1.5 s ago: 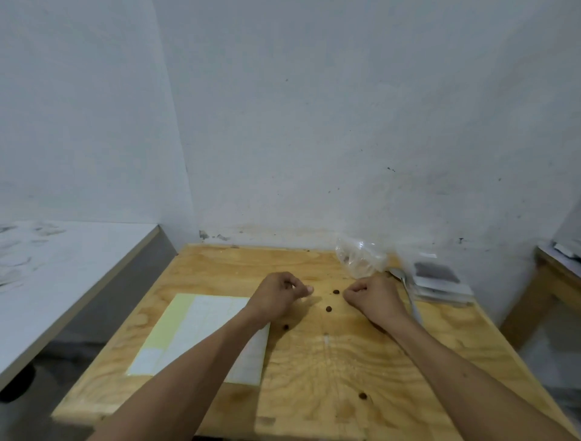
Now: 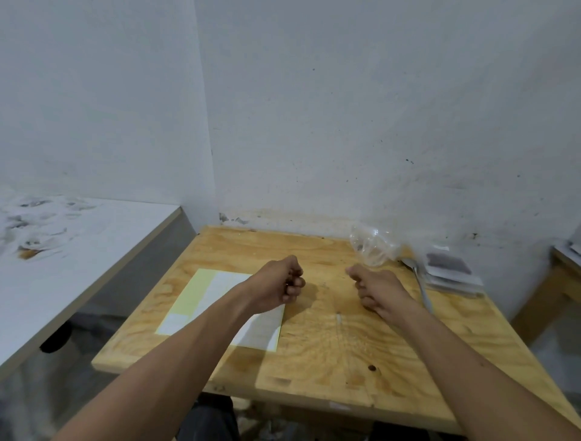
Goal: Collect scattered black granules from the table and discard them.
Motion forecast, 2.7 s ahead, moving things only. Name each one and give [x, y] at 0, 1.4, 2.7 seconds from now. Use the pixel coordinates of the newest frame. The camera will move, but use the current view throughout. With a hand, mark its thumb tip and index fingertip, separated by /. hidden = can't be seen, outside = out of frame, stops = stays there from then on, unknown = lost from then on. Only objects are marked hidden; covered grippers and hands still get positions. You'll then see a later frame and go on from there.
clear plastic bag: [374, 246] [374, 246] [565, 323]
left hand: [299, 272]/[295, 277] [348, 248]/[352, 251] [535, 287]/[517, 289]
right hand: [347, 270]/[354, 281] [417, 236]/[419, 254] outside

